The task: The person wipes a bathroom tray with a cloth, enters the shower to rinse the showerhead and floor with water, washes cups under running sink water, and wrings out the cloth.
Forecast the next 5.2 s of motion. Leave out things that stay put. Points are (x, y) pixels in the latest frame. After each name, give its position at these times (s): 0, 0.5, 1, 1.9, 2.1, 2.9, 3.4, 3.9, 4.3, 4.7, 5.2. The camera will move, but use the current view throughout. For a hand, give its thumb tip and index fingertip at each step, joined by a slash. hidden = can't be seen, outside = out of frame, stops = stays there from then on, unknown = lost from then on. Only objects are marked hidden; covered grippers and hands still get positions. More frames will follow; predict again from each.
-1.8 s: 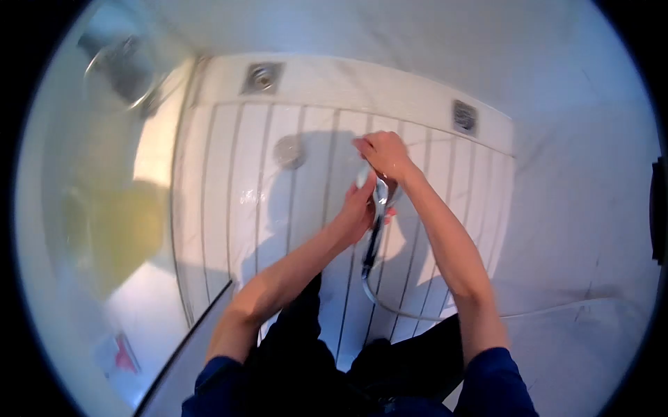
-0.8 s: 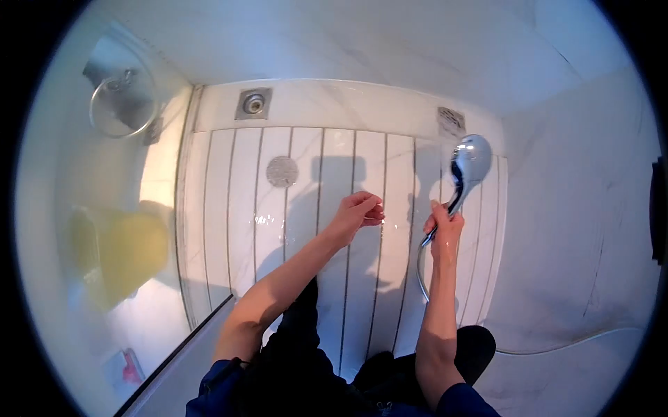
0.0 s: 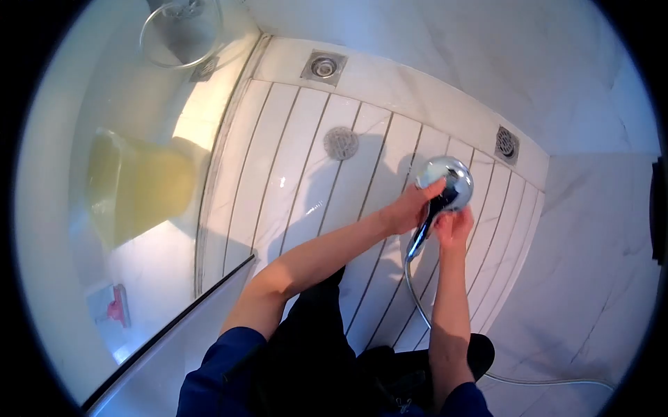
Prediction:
chrome handheld showerhead: (446, 186) (404, 172) (374, 155) (223, 104) (290, 23) (407, 159) (396, 181) (400, 163) (422, 168) (416, 183) (410, 182)
left hand: (442, 181)/(453, 191) (391, 159)/(421, 182) (364, 148)/(382, 163) (251, 143)/(260, 150) (264, 142)/(270, 153) (400, 154)/(415, 161) (370, 163)/(398, 166) (387, 141)/(402, 155) (392, 147)/(418, 156) (410, 175)/(416, 178) (409, 176)/(408, 191)
right hand: (453, 194)/(436, 182) (413, 161)/(411, 154) (391, 194)/(377, 200) (271, 160)/(284, 157) (299, 116)/(315, 125) (404, 199)/(398, 203) (385, 169)/(388, 155) (389, 204)/(381, 203) (396, 210)/(399, 221) (412, 144)/(402, 138) (402, 169)/(394, 161)

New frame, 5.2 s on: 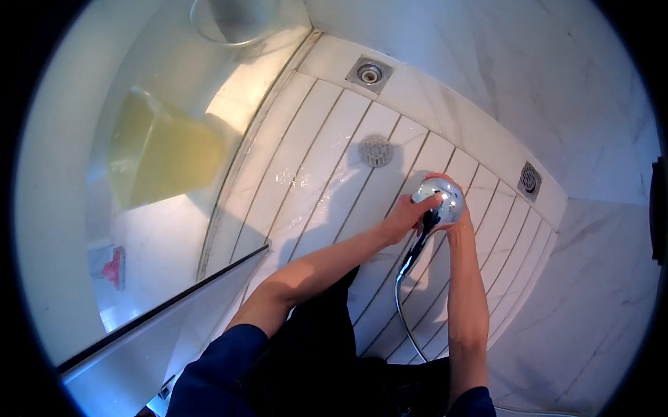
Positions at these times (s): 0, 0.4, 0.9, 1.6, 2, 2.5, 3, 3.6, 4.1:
chrome handheld showerhead: (438, 202) (441, 175) (501, 209) (431, 177) (433, 182) (445, 194) (452, 193) (531, 254) outside
round slotted metal drain cover: (529, 180) (529, 180) (529, 180) (533, 176) (542, 181) (533, 175) (546, 179) stops
left hand: (439, 196)/(435, 210) (434, 161)/(437, 177) (447, 183)/(434, 190) (433, 207)/(435, 224) (434, 214)/(433, 230) (444, 226)/(444, 240) (447, 209)/(448, 240) (523, 277)/(509, 305) unknown
right hand: (432, 187)/(425, 179) (421, 229)/(409, 222) (450, 247)/(454, 248) (515, 171)/(531, 170) (536, 186)/(536, 187) (523, 185)/(531, 175) (459, 177)/(448, 166) (470, 321)/(472, 289) outside

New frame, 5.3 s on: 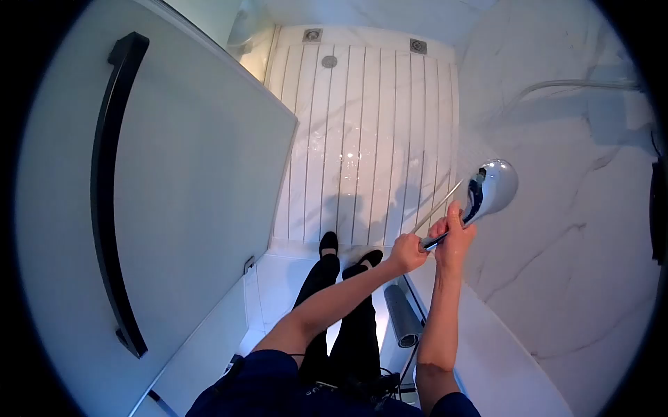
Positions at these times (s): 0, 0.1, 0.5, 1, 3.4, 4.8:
left hand: (430, 251)/(416, 254) (431, 256)/(420, 259) (435, 252)/(426, 249) (393, 272)/(392, 249) (273, 269)/(266, 260) outside
right hand: (453, 203)/(450, 220) (447, 212)/(446, 224) (442, 205)/(441, 222) (612, 268)/(601, 277) unknown

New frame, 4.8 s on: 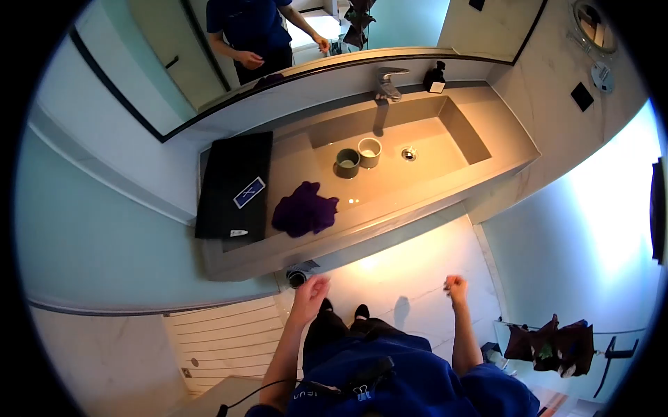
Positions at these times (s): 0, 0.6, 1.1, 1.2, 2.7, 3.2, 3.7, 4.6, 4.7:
white ceramic cup: (369, 152) (375, 138) (379, 138) (379, 134) (388, 133) stops
chrome sink faucet lever: (392, 73) (392, 73) (393, 74) (392, 71) (382, 81) stops
left hand: (328, 285)/(327, 281) (377, 149)/(366, 132) (380, 154)/(371, 133) (383, 150)/(372, 130) (394, 138)/(386, 130) (383, 129)/(379, 127) (393, 127)/(385, 123) (385, 127)/(387, 129) (390, 121)/(382, 119)
right hand: (448, 277)/(446, 279) (416, 79)/(417, 80) (405, 70)/(397, 65) (408, 68)/(400, 65) (385, 126)/(384, 118) (387, 127)/(382, 130) (389, 124)/(385, 133) (391, 131)/(390, 136) (394, 125)/(391, 133)

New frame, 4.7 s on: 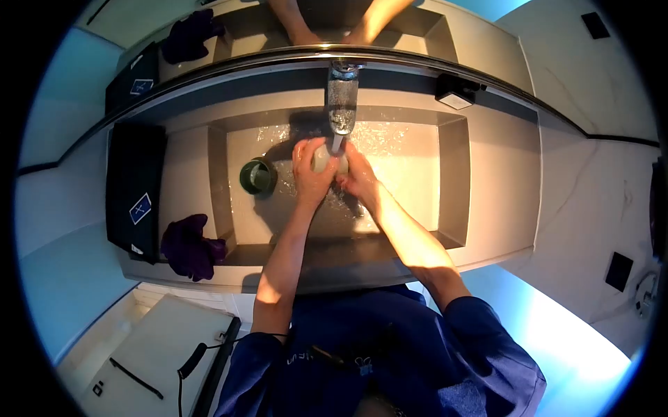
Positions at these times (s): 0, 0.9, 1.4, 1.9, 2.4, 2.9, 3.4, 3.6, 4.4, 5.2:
white ceramic cup: (330, 161) (318, 160) (336, 144) (333, 179) (414, 193) (511, 169) stops
dark green ceramic cup: (258, 177) (258, 177) (258, 177) (288, 160) (347, 158) (337, 169) (330, 172) (328, 173) (316, 185) (329, 174)
left hand: (329, 149)/(320, 139) (300, 143)/(309, 144) (302, 158)/(293, 150) (303, 169)/(277, 141) (353, 164)/(331, 141) (331, 152)/(337, 147) (325, 151)/(329, 147) (322, 152)/(327, 149) (308, 160)/(331, 166) (316, 146)/(330, 152)
right hand: (344, 142)/(333, 156) (319, 187)/(316, 178) (329, 168)/(331, 162) (354, 161)/(342, 161) (436, 193)/(430, 193) (507, 172)/(512, 179) (429, 210)/(428, 189) (429, 210)/(429, 186) (326, 148)/(323, 145) (334, 146)/(329, 151)

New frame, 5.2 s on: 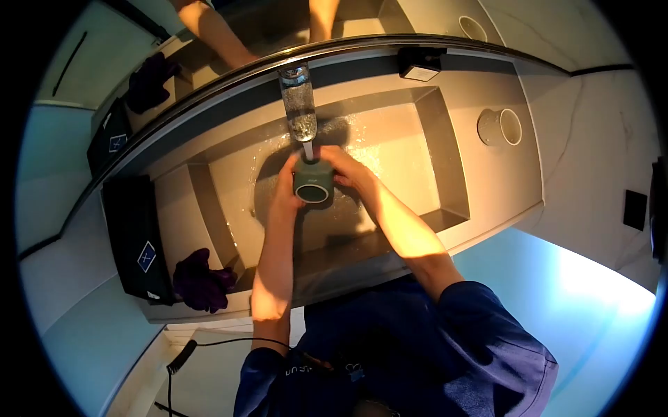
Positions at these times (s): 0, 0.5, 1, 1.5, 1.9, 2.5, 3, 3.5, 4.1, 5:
dark green ceramic cup: (313, 180) (317, 174) (320, 169) (302, 168) (295, 185) (305, 189) (312, 173) (305, 171) (316, 168) (299, 166)
left hand: (293, 156)/(309, 158) (300, 163)/(300, 159) (316, 155)/(307, 150) (299, 157)/(288, 152) (278, 168)/(278, 168) (288, 166)/(288, 166) (297, 149)/(306, 148) (294, 153)/(303, 153) (314, 158)/(306, 148) (284, 154)/(295, 150)
right hand: (308, 152)/(306, 158) (309, 151)/(301, 155) (319, 147)/(312, 158) (305, 146)/(298, 154) (303, 148)/(302, 151) (286, 151)/(288, 151) (309, 176)/(312, 156) (307, 161)/(307, 145) (315, 149)/(310, 151) (299, 176)/(307, 171)

